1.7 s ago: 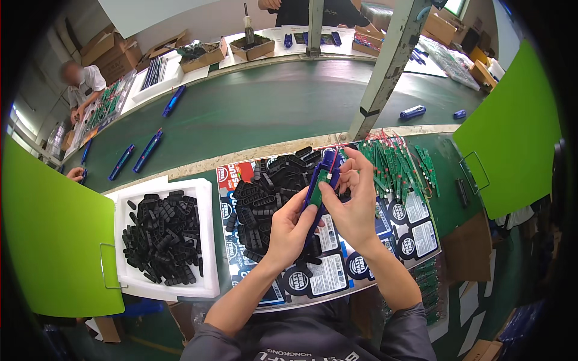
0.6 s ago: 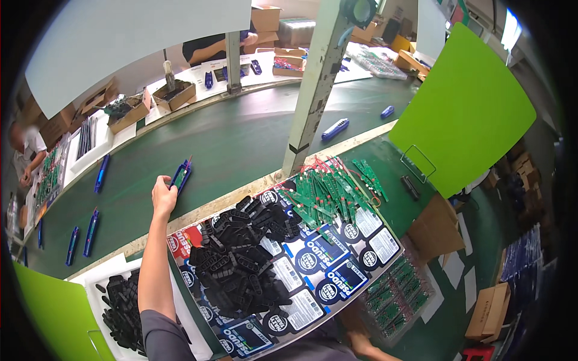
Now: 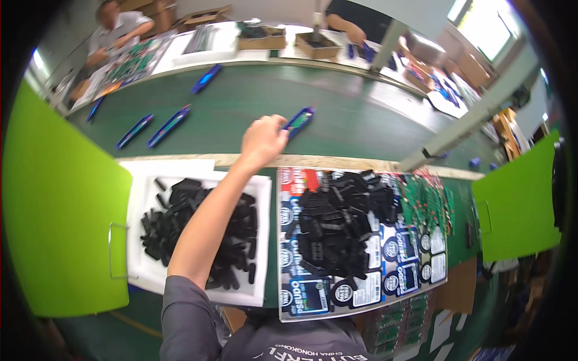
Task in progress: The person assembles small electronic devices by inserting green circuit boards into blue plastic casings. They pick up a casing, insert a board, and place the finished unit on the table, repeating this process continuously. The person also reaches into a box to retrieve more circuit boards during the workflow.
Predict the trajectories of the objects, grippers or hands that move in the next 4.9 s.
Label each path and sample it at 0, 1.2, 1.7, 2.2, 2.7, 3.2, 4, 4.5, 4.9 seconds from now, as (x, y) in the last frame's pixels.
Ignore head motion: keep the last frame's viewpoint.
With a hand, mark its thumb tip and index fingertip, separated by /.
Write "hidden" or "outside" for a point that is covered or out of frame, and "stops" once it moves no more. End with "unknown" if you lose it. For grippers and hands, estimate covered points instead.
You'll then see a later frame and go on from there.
blue plastic casing: (297, 122) (255, 130) stops
blue plastic casing: (451, 163) (451, 163) (451, 163) (451, 163) (451, 163) (451, 163) (451, 163) (407, 144) (404, 149)
green circuit board: (298, 122) (256, 128) stops
left hand: (285, 132)/(282, 124) (275, 300)/(274, 295) (289, 310)/(290, 304) (293, 302)/(292, 298) (280, 312)/(278, 303) (309, 304)/(313, 295) (386, 150)/(388, 145) (392, 151)/(396, 138) (367, 152)/(366, 138)
right hand: (341, 327)/(343, 317) (353, 262)/(355, 249) (365, 257)/(367, 244) (358, 283)/(360, 276) (341, 315)/(344, 308) (392, 227)/(397, 215) (382, 220)/(387, 213) (379, 223)/(386, 215) (392, 209)/(394, 202)

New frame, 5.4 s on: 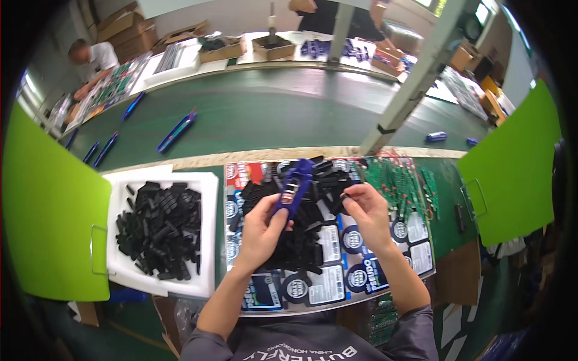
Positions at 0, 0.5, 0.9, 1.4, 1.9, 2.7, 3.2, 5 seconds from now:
blue plastic casing: (291, 192) (276, 190) (277, 196) (282, 198) (279, 199) (270, 202) (274, 202) (275, 209)
green circuit board: hidden hidden hidden hidden (368, 188) (321, 211) (285, 214) (280, 210)
black oval button pad: (334, 200) (283, 194) (282, 195) (287, 195) (280, 195) (275, 191) (281, 192) hidden
left hand: (285, 210)/(289, 198) (280, 213)/(282, 200) (272, 210)/(272, 204) (277, 210)/(279, 200) (277, 210)/(278, 198) (262, 200)/(276, 190) (264, 202)/(279, 190) (269, 200)/(286, 193)
right hand: (345, 201)/(346, 192) (285, 195)/(289, 189) (282, 196)/(297, 176) (283, 196)/(286, 196) (367, 170)/(367, 166) (331, 198)/(334, 174) (292, 205)/(296, 186) (286, 202)/(286, 184)

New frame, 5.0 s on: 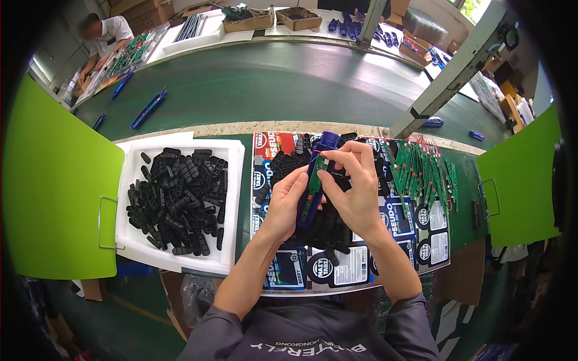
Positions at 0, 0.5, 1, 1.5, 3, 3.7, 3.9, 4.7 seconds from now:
blue plastic casing: (315, 180) (318, 175) (309, 172) (265, 161) (278, 90) stops
blue plastic casing: (433, 122) (433, 122) (433, 122) (433, 122) (403, 113) (367, 98) (351, 149) (349, 179)
green circuit board: (314, 183) (320, 171) (310, 168) (266, 159) (280, 90) stops
black oval button pad: hidden hidden hidden hidden hidden (369, 167) (369, 170) (342, 177)
left hand: (304, 172)/(320, 166) (317, 183)/(321, 166) (309, 180)/(312, 161) (267, 169)/(270, 150) (398, 121)/(398, 117) (349, 120)/(350, 108) (330, 165)/(330, 155) (327, 194)/(329, 180)
right hand: (324, 175)/(326, 155) (324, 170)/(338, 142) (331, 162)/(343, 139) (363, 175)/(366, 158) (371, 182)/(371, 172) (374, 171)/(376, 163) (375, 164)/(377, 156) (346, 179)/(373, 154)

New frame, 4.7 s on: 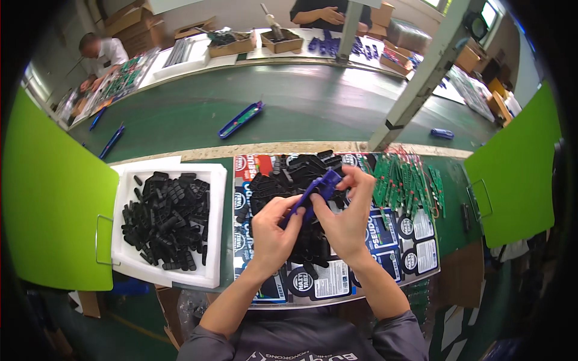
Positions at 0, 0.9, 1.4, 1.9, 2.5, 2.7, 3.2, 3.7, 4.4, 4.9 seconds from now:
blue plastic casing: (310, 196) (300, 190) (290, 203) (290, 203) (310, 199) (310, 202) (267, 136) (276, 114) (270, 114) (270, 114)
green circuit board: hidden (376, 181) (291, 214) (286, 211) (310, 196) (311, 196) (267, 132) (278, 111) (273, 113) (273, 113)
black oval button pad: (313, 194) (296, 190) (303, 189) (304, 191) hidden hidden hidden hidden hidden hidden
left hand: (301, 211)/(302, 197) (295, 206)/(293, 186) (286, 197)/(298, 184) (289, 198)/(300, 185) (307, 211)/(310, 189) (306, 211)/(308, 190) (256, 142)/(259, 127) (261, 118)/(262, 106) (274, 151)/(274, 135) (286, 202)/(279, 165)
right hand: (317, 196)/(341, 170) (383, 183)/(384, 173) (318, 200)/(321, 181) (315, 201)/(314, 186) (314, 194)/(336, 166) (311, 193)/(335, 162) (341, 193)/(342, 186) (338, 197)/(340, 192) (342, 196)/(346, 181) (327, 198)/(341, 174)

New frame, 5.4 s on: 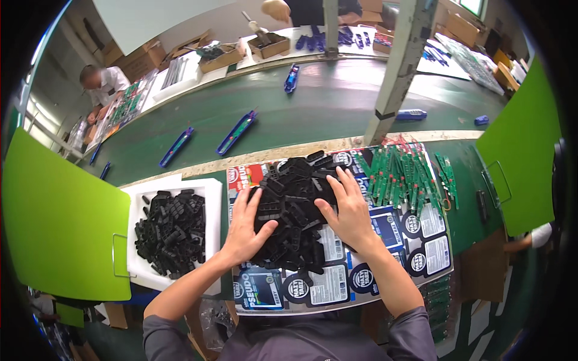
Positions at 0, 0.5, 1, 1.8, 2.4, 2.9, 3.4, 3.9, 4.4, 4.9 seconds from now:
blue plastic casing: (411, 115) (411, 115) (411, 115) (330, 97) (293, 206) (297, 218) (279, 219) (281, 217) (273, 215) (275, 215)
green circuit board: hidden hidden hidden hidden hidden hidden hidden (378, 169) (298, 224) (276, 231)
black oval button pad: hidden hidden hidden (337, 179) (309, 209) (304, 214) (283, 215) (284, 215) (279, 204) (280, 204)
left hand: (275, 224)/(257, 190) (261, 194)/(256, 173) (365, 114)/(365, 111) (310, 103)/(318, 103) (286, 225)/(289, 214) (287, 228)/(287, 221) (277, 228)/(281, 219) (280, 228)/(283, 220) (259, 215)/(278, 202) (261, 216)/(278, 205)
right hand: (318, 202)/(331, 177) (328, 188)/(342, 167) (322, 199)/(326, 187) (342, 182)/(345, 174) (320, 207)/(321, 198) (304, 213)/(324, 183) (391, 168)/(393, 165) (380, 159)/(383, 146) (308, 211)/(308, 184) (289, 223)/(287, 204)

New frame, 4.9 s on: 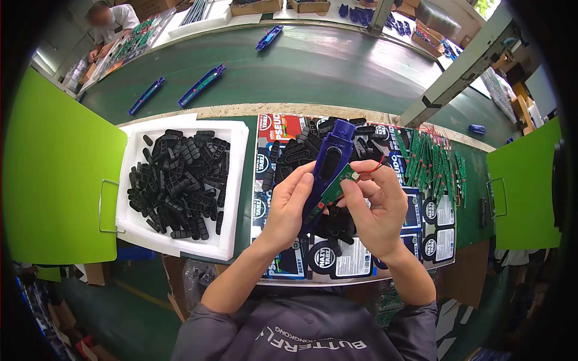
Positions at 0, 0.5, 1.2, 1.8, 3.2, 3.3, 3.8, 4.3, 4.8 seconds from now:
blue plastic casing: (326, 174) (332, 178) (342, 172) (289, 96) (417, 152) stops
green circuit board: (331, 193) (331, 187) (341, 169) (290, 94) (419, 152) stops
left hand: (308, 173)/(324, 164) (316, 175)/(330, 165) (330, 189)/(335, 167) (271, 114)/(278, 100) (246, 82)/(252, 76) (231, 91)/(238, 82) (210, 139)/(218, 122) (205, 169)/(212, 154) (247, 226)/(257, 214)
right hand: (346, 186)/(351, 164) (345, 180)/(349, 160) (344, 171)/(366, 134) (380, 175)/(387, 161) (369, 173)/(383, 166) (408, 198)/(423, 187) (396, 280)/(402, 275) (395, 279)/(395, 274) (396, 280)/(395, 279)

